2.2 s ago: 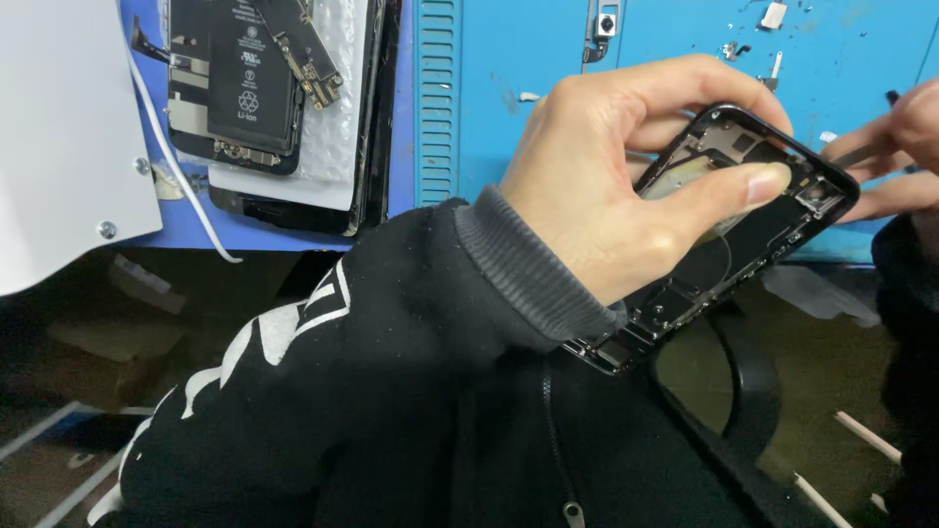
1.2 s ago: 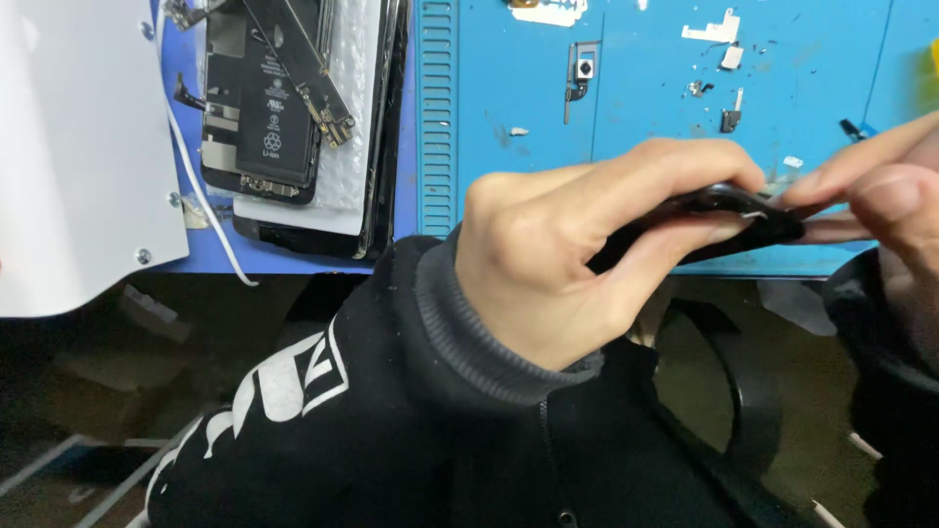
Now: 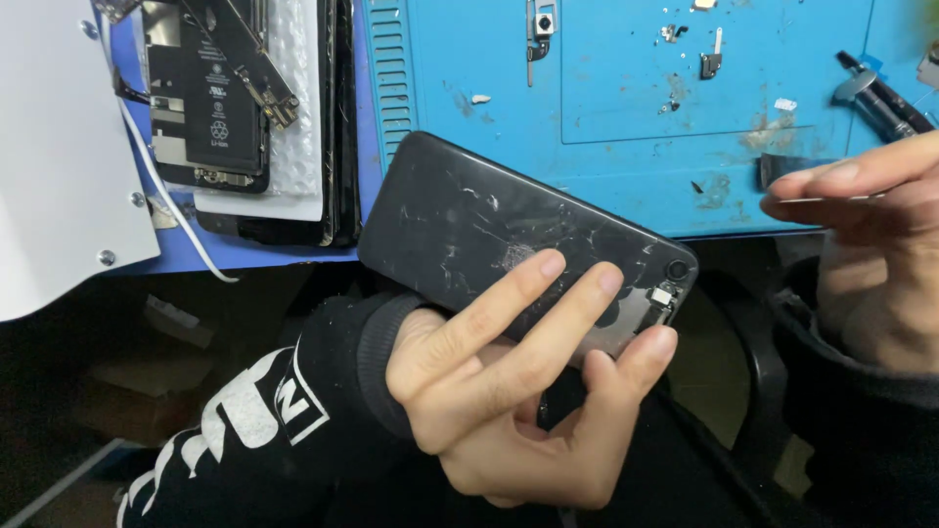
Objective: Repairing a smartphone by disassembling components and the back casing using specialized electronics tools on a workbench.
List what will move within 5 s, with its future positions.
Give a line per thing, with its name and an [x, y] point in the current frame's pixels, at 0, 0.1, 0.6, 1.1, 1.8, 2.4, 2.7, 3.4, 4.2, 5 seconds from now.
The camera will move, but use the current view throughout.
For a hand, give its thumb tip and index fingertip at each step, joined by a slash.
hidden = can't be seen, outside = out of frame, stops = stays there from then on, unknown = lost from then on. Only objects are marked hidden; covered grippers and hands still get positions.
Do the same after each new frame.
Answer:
black phone housing with cracked back: [521, 249] [519, 245] [543, 237] [559, 233] [622, 214] [584, 237] [592, 241] [589, 239] [599, 242] [603, 247]
metal pry knife: [836, 198] [876, 197] [901, 218] [848, 195] [862, 105] [809, 113] [806, 124] [791, 125] [792, 173] [811, 129]
left hand: [583, 329]/[617, 331] [592, 314]/[610, 331] [627, 297]/[632, 338] [617, 300]/[654, 294] [573, 278]/[632, 103] [593, 256]/[564, 116] [587, 253]/[564, 123] [593, 246]/[564, 126] [583, 268]/[569, 128] [579, 292]/[570, 128]
right hand: [892, 183]/[849, 210] [922, 189]/[855, 186] [868, 219]/[826, 221] [727, 274]/[716, 275] [767, 187]/[754, 191] [729, 224]/[714, 208] [724, 232]/[726, 219] [718, 222]/[736, 228] [727, 228]/[744, 231] [758, 208]/[748, 228]

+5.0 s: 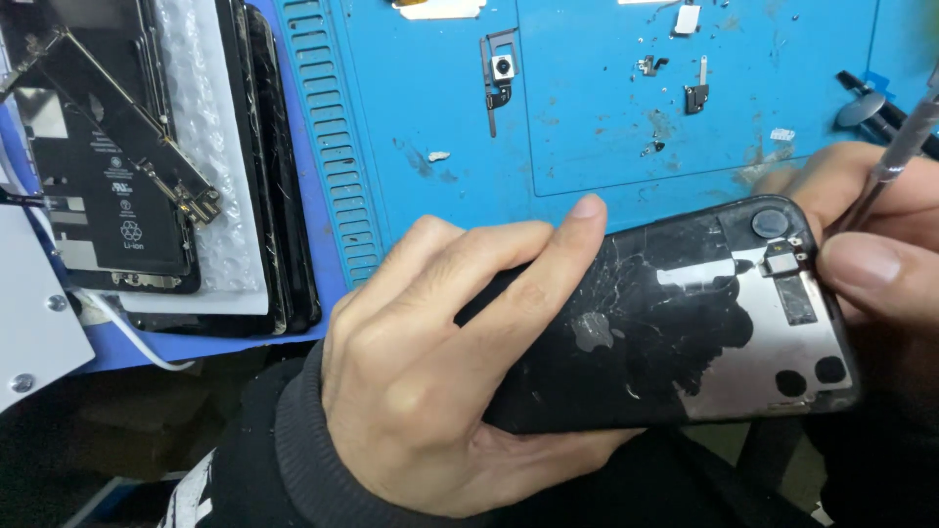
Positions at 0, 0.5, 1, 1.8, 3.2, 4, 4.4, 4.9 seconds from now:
black phone housing with cracked back: [638, 323] [595, 317] [555, 320] [553, 311] [554, 321] [550, 316] [555, 321] [557, 324]
metal pry knife: [902, 147] [814, 172] outside [813, 292] [786, 362] [801, 308] [799, 338] [825, 315]
left hand: [622, 417]/[599, 212] [579, 395]/[611, 246] [583, 371]/[555, 239] [561, 374]/[540, 238] [566, 410]/[543, 248] [501, 325]/[530, 237] [578, 399]/[538, 243] [566, 368]/[541, 249]
right hand: [832, 251]/[811, 268] [785, 235]/[720, 252] outside [807, 274]/[741, 259] [759, 323]/[714, 268] [801, 297]/[735, 264] [769, 298]/[715, 267] [811, 292]/[741, 250]

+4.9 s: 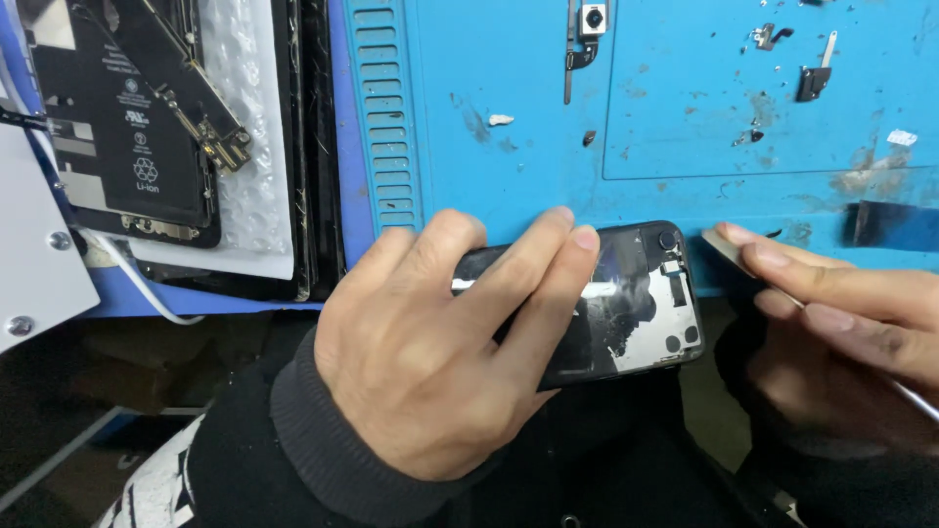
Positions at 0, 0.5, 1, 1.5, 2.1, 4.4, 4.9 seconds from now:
black phone housing with cracked back: [587, 308] [588, 304] [592, 320] [590, 321] [593, 311] [600, 329] [610, 322]
metal pry knife: [836, 330] [824, 359] [808, 407] [800, 410] [842, 351] [890, 276] [921, 321]
left hand: [591, 354]/[580, 228] [539, 308]/[581, 229] [609, 392]/[586, 246] [602, 400]/[584, 242] [542, 313]/[581, 236] [643, 396]/[595, 256] [642, 386]/[610, 246]
right hand: [825, 305]/[757, 258] [788, 333]/[753, 298] [742, 324]/[749, 302] [725, 325]/[745, 313] [800, 301]/[766, 296] outside [852, 279]/[888, 292]

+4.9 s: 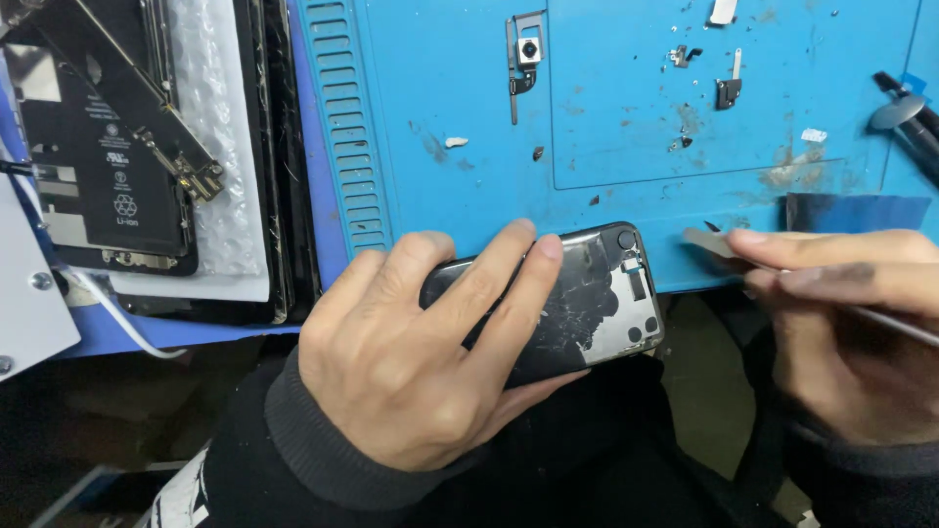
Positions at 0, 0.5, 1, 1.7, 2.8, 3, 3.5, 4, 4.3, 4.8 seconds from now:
black phone housing with cracked back: [550, 308] [558, 293] [557, 296] [557, 307] [554, 308] [553, 312] [542, 310] [548, 289] stops
metal pry knife: [829, 298] [801, 328] [788, 337] [742, 393] [791, 376] [776, 377] [800, 362] [809, 324] [776, 342] [652, 268]
left hand: [583, 364]/[544, 242] [574, 336]/[544, 228] [560, 336]/[548, 230] [558, 343]/[549, 234] [561, 360]/[551, 239] [560, 374]/[552, 243] [567, 380]/[546, 239] [572, 368]/[536, 219] [584, 365]/[538, 214] [589, 370]/[545, 224]
right hand: [773, 263]/[802, 274] [765, 296]/[714, 280] [738, 295]/[722, 278] [691, 329]/[696, 316] [750, 317]/[710, 285] [710, 335]/[718, 303] [732, 344]/[756, 301] [798, 325]/[792, 306] [768, 325]/[712, 289] [727, 353]/[688, 295]

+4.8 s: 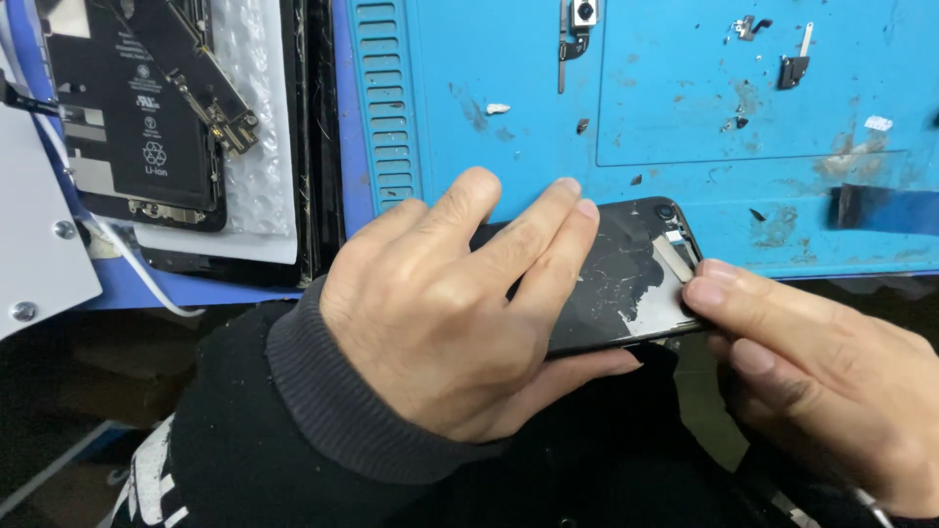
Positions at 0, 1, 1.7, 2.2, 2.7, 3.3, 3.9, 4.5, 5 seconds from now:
black phone housing with cracked back: [582, 279] [588, 281] [587, 288] [590, 290] [585, 283] [581, 292] [581, 297] [578, 304] [575, 302]
metal pry knife: [678, 264] [674, 273] [668, 268] [812, 281] [801, 306] [788, 305] [788, 312] [781, 322] [788, 312]
left hand: [623, 362]/[585, 204] [610, 366]/[583, 210] [615, 365]/[581, 214] [614, 350]/[580, 210] [601, 333]/[587, 202] [590, 344]/[581, 214] [600, 352]/[580, 219] [602, 377]/[579, 223] [603, 380]/[576, 224]
right hand: [756, 354]/[716, 294] [785, 362]/[720, 297] [756, 367]/[702, 307] [855, 284]/[799, 259] [839, 306]/[789, 287] [833, 314]/[768, 286] [818, 323]/[752, 287] [819, 330]/[746, 284] [816, 321]/[747, 293]

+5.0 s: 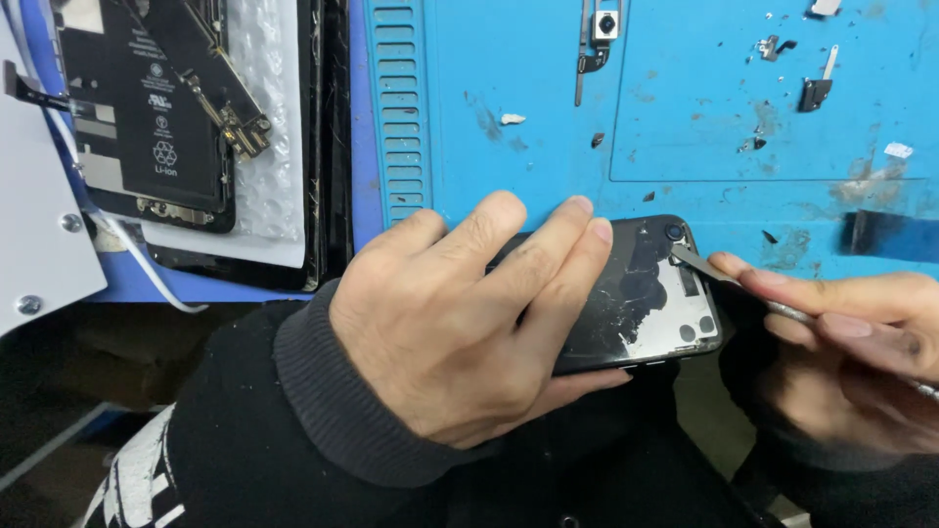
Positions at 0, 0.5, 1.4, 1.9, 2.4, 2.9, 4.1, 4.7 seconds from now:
black phone housing with cracked back: [594, 298] [609, 297] [608, 288] [607, 294] [603, 299] [618, 292] [646, 315] [761, 387]
metal pry knife: [804, 317] [864, 285] [812, 310] [794, 331] [862, 334] [886, 266] outside outside
left hand: [620, 379]/[598, 216] [633, 385]/[597, 214] [639, 379]/[596, 212] [640, 391]/[589, 218] [643, 373]/[605, 218] [640, 350]/[634, 214] [685, 372]/[662, 215] [747, 465]/[766, 314]
right hand: [834, 326]/[762, 296] [857, 239]/[801, 236] [842, 316]/[779, 277] [836, 342]/[766, 286] [895, 344]/[853, 289] [921, 278]/[860, 255] [907, 248]/[858, 234] outside/[908, 251]

